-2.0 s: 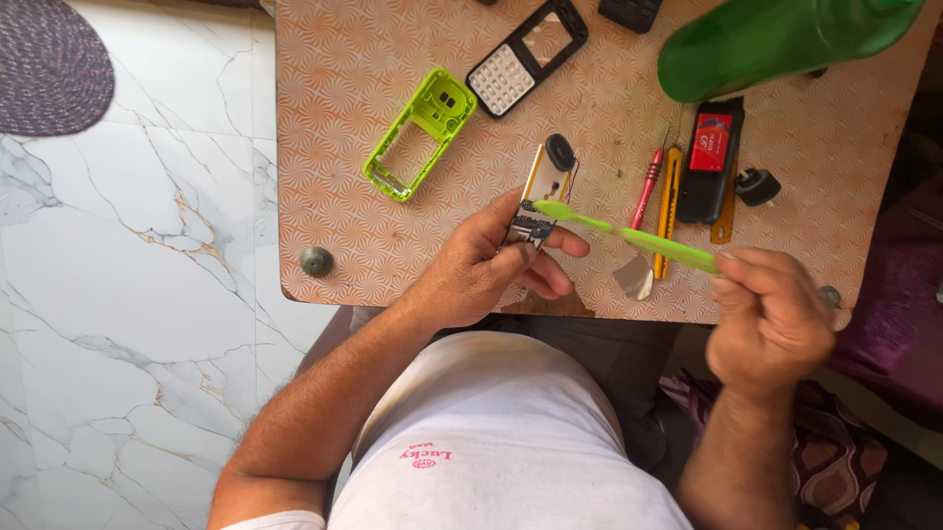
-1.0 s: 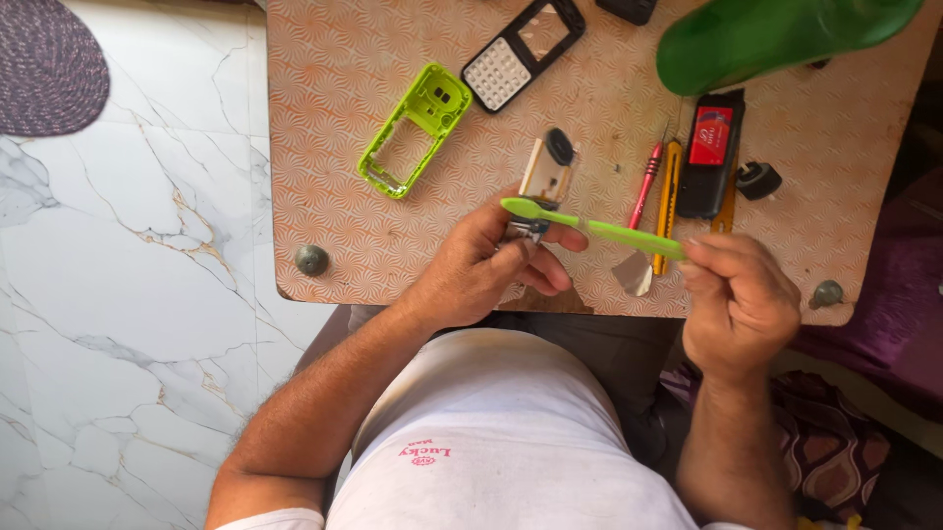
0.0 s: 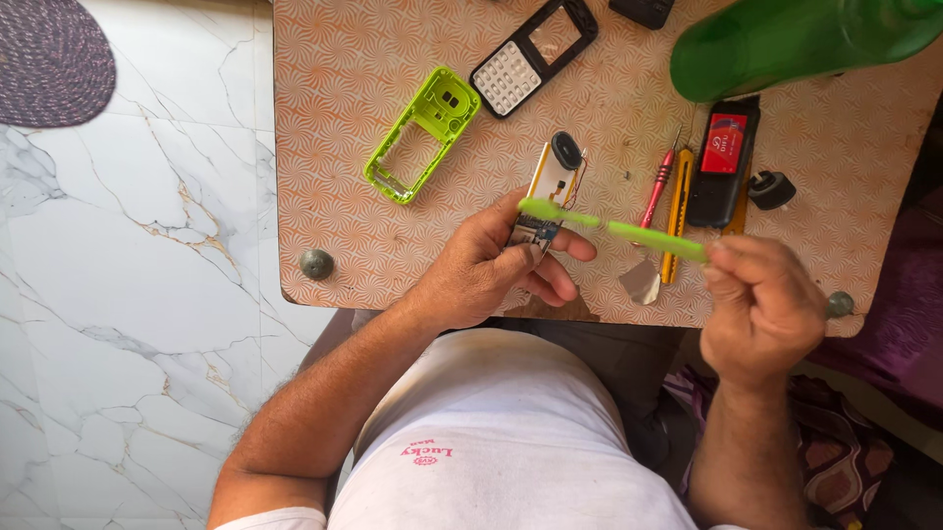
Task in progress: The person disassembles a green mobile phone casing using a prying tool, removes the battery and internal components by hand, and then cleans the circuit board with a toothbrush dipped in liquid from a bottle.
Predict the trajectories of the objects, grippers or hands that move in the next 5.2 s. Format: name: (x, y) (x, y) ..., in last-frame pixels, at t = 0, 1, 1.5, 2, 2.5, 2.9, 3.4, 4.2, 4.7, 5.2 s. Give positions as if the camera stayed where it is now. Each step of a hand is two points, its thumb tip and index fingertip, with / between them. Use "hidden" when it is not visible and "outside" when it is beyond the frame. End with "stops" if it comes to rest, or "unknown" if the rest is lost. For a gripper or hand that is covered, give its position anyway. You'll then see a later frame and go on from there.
green toothbrush: (631, 233) (622, 244) (628, 242) (623, 241) (625, 235) (612, 242) (630, 243) (614, 238) (632, 229) (624, 245)
left hand: (529, 249)/(563, 211) (529, 248)/(561, 205) (533, 246)/(564, 219) (529, 248)/(559, 210) (524, 248)/(559, 207) (524, 246)/(554, 188) (531, 248)/(561, 224) (528, 245)/(562, 204) stops
right hand: (704, 257)/(717, 260) (706, 261)/(715, 267) (712, 263)/(719, 265) (696, 260)/(710, 264) (702, 264)/(712, 261) (696, 265)/(703, 275) (701, 270)/(714, 273) (700, 271)/(710, 268) (698, 258)/(708, 261) (702, 272)/(712, 274)

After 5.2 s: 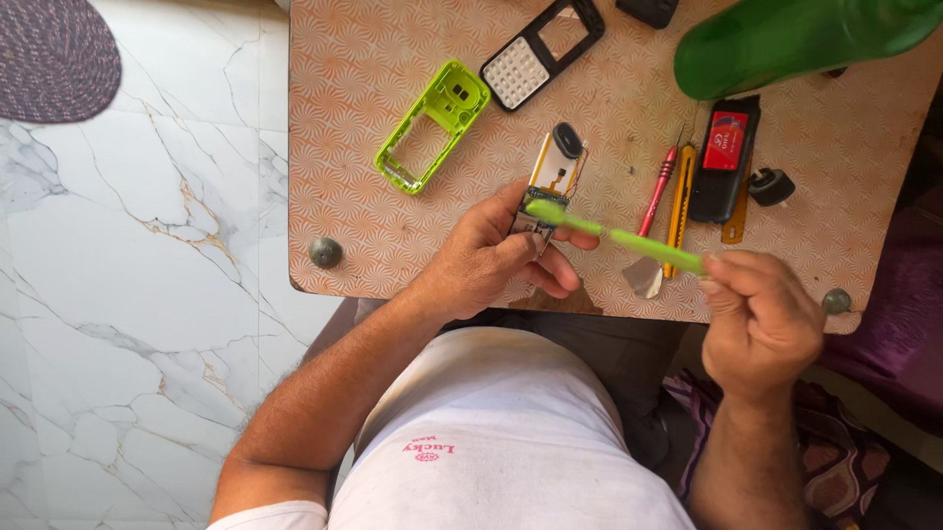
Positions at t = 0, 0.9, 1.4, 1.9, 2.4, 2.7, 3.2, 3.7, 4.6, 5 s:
green toothbrush: (631, 240) (621, 248) (628, 247) (656, 233) (652, 234) stops
right hand: (709, 267)/(718, 268) (706, 261)/(718, 263) (703, 263)/(715, 260) (723, 255)/(736, 256) (715, 255)/(729, 254) (714, 254)/(725, 258) (719, 256)/(733, 253) (717, 258)/(736, 256) (718, 260)/(729, 261) (721, 252)/(731, 251)

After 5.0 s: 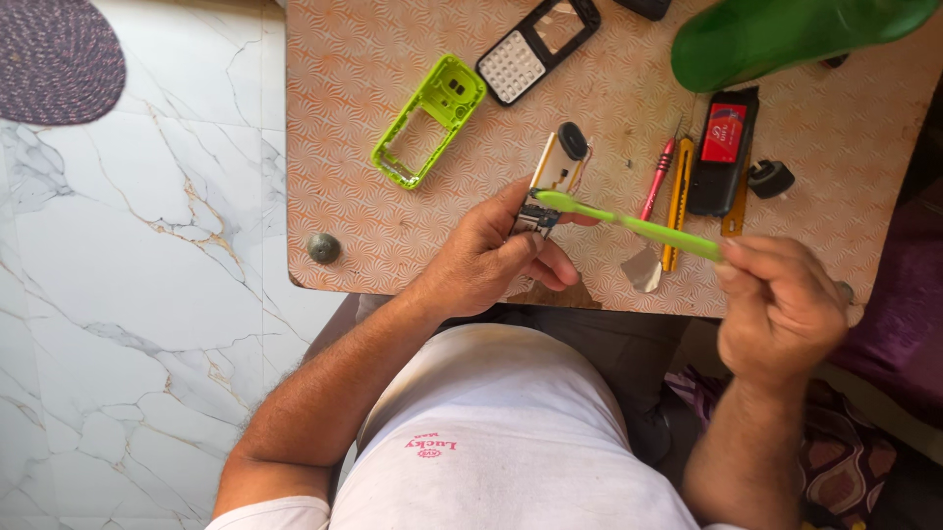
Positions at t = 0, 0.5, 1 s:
left hand: (528, 242)/(570, 195) (526, 240)/(564, 188) (466, 171)/(561, 177)

